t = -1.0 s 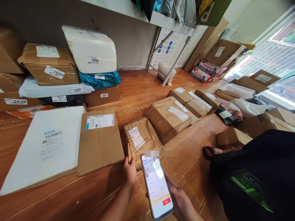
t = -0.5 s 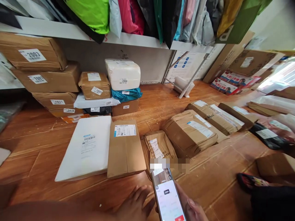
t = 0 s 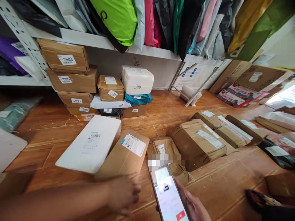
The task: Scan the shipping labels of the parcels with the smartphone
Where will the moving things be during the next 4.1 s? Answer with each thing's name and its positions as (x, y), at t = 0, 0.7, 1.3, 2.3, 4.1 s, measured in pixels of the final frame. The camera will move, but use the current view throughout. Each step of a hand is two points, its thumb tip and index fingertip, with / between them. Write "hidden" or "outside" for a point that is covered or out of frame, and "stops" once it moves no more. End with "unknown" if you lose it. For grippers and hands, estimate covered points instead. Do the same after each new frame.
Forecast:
smartphone: (168, 193) (133, 178) (134, 178) (140, 197) hidden
smooth brown cardboard box with blue-white label: (124, 158) (114, 171) (115, 171) (117, 168) (140, 156)
left hand: (127, 220)/(134, 210) outside/(122, 191) outside/(122, 192) outside/(122, 192) (95, 144)/(87, 134)
right hand: (184, 188)/(172, 178) (147, 163)/(134, 160) (147, 162)/(133, 160) outside/(141, 178) unknown

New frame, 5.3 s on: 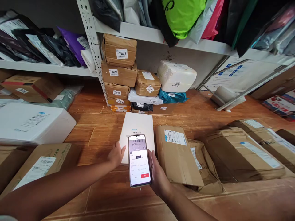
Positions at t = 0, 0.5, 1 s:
right hand: (152, 148)/(137, 148) (153, 149)/(139, 148) (142, 164)/(141, 151)

